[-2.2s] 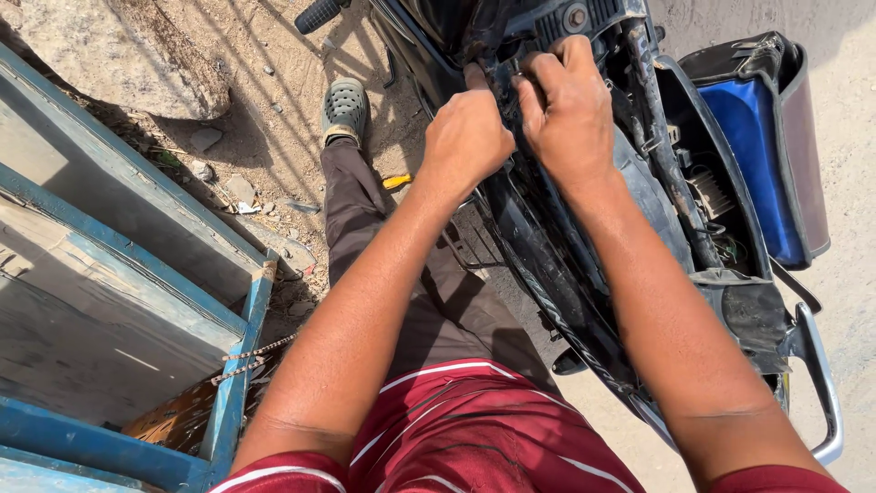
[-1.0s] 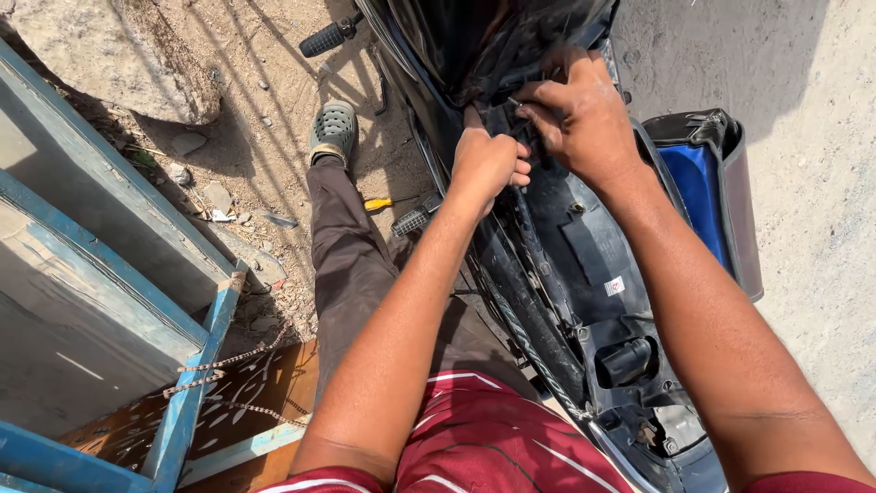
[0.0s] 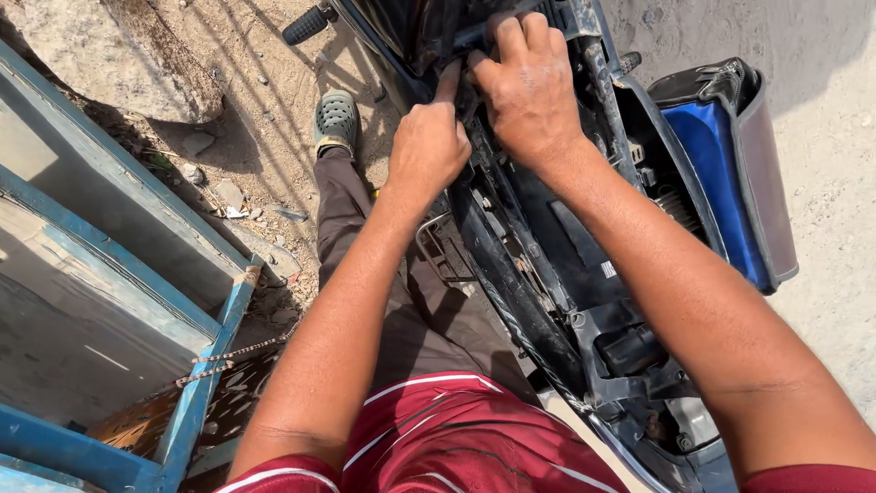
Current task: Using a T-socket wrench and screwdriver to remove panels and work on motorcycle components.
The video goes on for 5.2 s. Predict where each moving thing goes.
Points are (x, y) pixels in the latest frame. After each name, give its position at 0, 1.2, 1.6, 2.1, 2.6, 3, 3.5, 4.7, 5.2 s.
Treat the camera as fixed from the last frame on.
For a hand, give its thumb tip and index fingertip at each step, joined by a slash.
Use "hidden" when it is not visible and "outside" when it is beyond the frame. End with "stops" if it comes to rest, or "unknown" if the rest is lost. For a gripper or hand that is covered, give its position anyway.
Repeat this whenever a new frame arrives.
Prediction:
left hand: (451, 121)/(448, 55) (463, 71)/(463, 60) (449, 81)/(445, 96) (451, 63)/(458, 74) (460, 63)/(465, 75) (456, 76)/(468, 65) (468, 99)/(457, 56) (464, 68)/(465, 64) (464, 77)/(457, 62)
right hand: (491, 80)/(483, 64) (486, 81)/(474, 55) (494, 81)/(493, 58) (505, 99)/(504, 92) (475, 62)/(483, 81) (473, 53)/(480, 80) (475, 57)/(477, 82) (493, 107)/(499, 106) (495, 110)/(488, 100)

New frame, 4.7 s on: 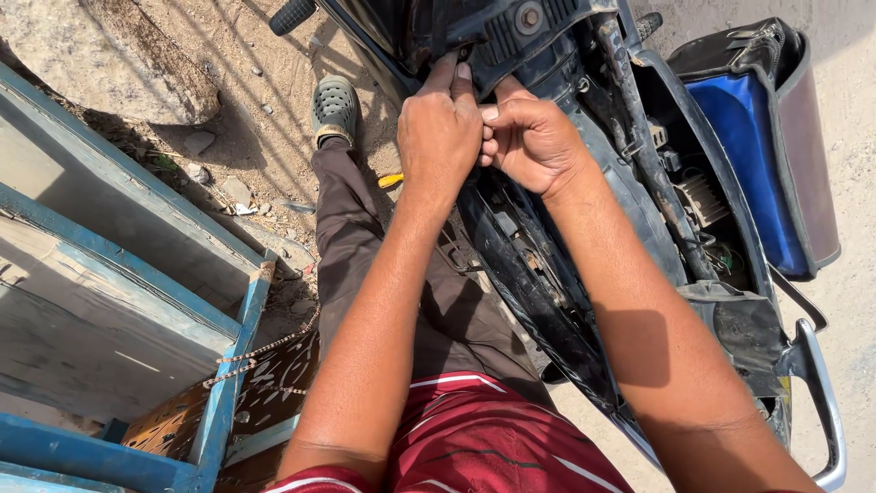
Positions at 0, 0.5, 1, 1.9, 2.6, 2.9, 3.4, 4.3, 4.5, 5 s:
yellow-handled screwdriver: (397, 178) (397, 178) (397, 178) (397, 178) (397, 178) (397, 178) (397, 178) (397, 178) (401, 176) (266, 148)
left hand: (460, 69)/(461, 62) (461, 77)/(452, 58) (465, 109)/(451, 45) (484, 158)/(458, 74) (400, 191)/(395, 157) (265, 290)/(268, 270) outside unknown
right hand: (494, 107)/(501, 106) (497, 114)/(489, 101) (500, 111)/(504, 110) (502, 119)/(485, 85) (518, 151)/(501, 112) (523, 187)/(509, 168) (370, 241)/(366, 232) (395, 181)/(393, 186) (396, 182)/(396, 187) (299, 175)/(296, 179)

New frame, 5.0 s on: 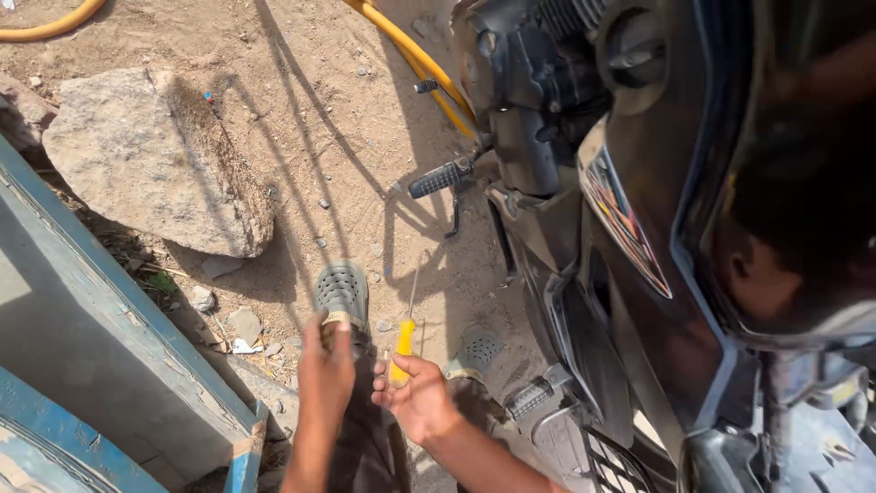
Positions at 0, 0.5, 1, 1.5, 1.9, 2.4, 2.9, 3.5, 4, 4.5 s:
yellow-handled screwdriver: (407, 333) outside outside outside outside outside outside outside outside outside
left hand: (348, 328)/(328, 313) (843, 420)/(816, 393) (815, 404)/(790, 348) (873, 393)/(807, 386) (848, 397)/(772, 328) (845, 399)/(771, 330) (853, 404)/(778, 327) (810, 397)/(768, 336) (863, 422)/(792, 342) (845, 395)/(774, 327)
right hand: (409, 354)/(398, 355) outside outside outside outside outside outside outside outside outside

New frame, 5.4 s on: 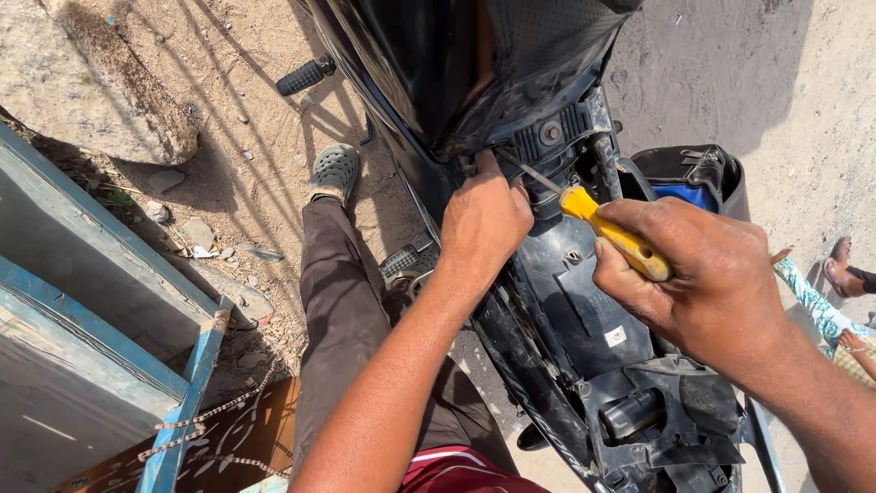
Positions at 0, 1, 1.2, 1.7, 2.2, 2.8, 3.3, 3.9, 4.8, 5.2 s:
yellow-handled screwdriver: (579, 204) (592, 194) (589, 189) (586, 183) (585, 180) (576, 172) (570, 187) (566, 195) stops
left hand: (518, 187)/(474, 153) (519, 184)/(476, 155) (518, 183)/(476, 153) (493, 201)/(480, 148) (490, 198)/(484, 149) (491, 200)/(483, 145) (493, 205)/(474, 144) (445, 194)/(440, 161) (454, 198)/(453, 157) (458, 198)/(451, 159)
right hand: (591, 257)/(605, 212) (618, 247)/(623, 204) (615, 246)/(619, 203) (618, 236)/(616, 186) (623, 230)/(614, 181) (611, 222)/(601, 177) (594, 239)/(591, 187) (586, 243)/(589, 200) (598, 237)/(594, 196) (594, 241)/(594, 195)

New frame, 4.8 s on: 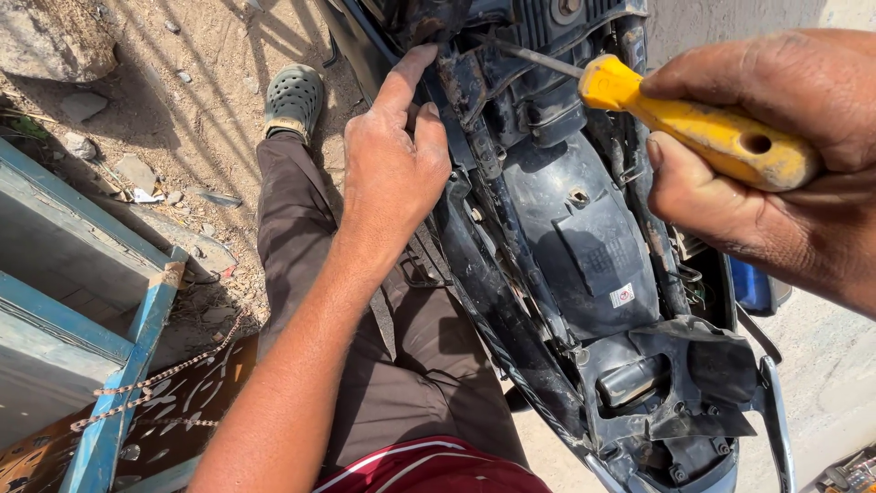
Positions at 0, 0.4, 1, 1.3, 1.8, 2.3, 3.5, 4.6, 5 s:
yellow-handled screwdriver: (610, 85) (608, 85) (613, 79) (616, 80) (611, 108) (625, 109) (654, 113) (631, 108) (572, 159)
left hand: (425, 110)/(424, 45) (432, 111)/(421, 50) (430, 107)/(421, 52) (467, 114)/(469, 81) (440, 118)/(438, 60) (456, 134)/(461, 34) (439, 125)/(454, 24) (446, 118)/(429, 50) (469, 121)/(470, 50)
right hand: (649, 157)/(653, 82) (640, 165)/(651, 83) (646, 159)/(656, 79) (649, 164)/(657, 81) (623, 196)/(649, 119) (616, 194)/(644, 124) (645, 194)/(672, 122) (609, 234)/(641, 119) (529, 264)/(580, 175)

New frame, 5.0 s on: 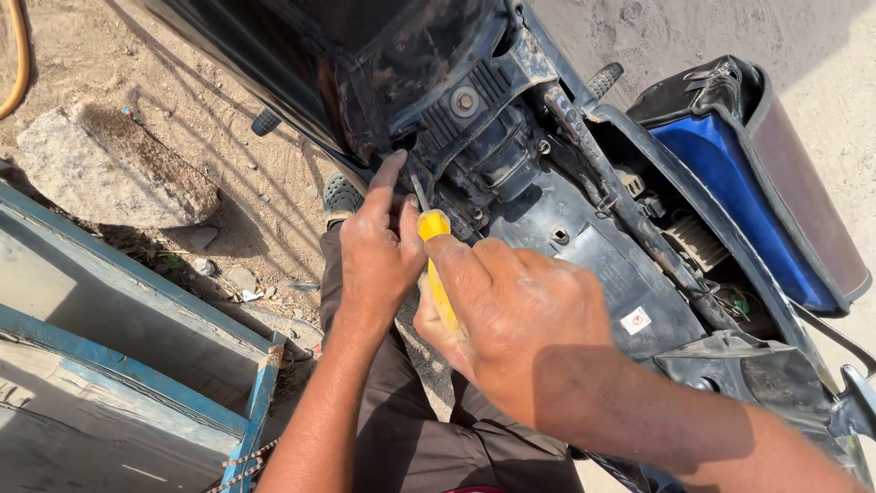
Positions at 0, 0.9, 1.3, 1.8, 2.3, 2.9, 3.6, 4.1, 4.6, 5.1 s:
yellow-handled screwdriver: (434, 229) (471, 212) (434, 220) (412, 209) (401, 214) (439, 209) (419, 223) (440, 186) (430, 197) (413, 209)
left hand: (412, 200)/(397, 151) (409, 183)/(394, 152) (416, 174)/(395, 152) (407, 176)/(392, 156) (400, 174)/(391, 160) (411, 177)/(402, 153) (412, 166)/(403, 154) (412, 170)/(404, 147) (424, 171)/(418, 139) (396, 175)/(400, 140)
right hand: (424, 314)/(437, 240) (475, 268)/(492, 215) (423, 290)/(449, 229) (385, 286)/(417, 217) (370, 293)/(385, 228) (429, 287)/(436, 231) (400, 293)/(412, 242) (418, 250)/(444, 195) (445, 291)/(424, 231) (415, 246)/(391, 155)

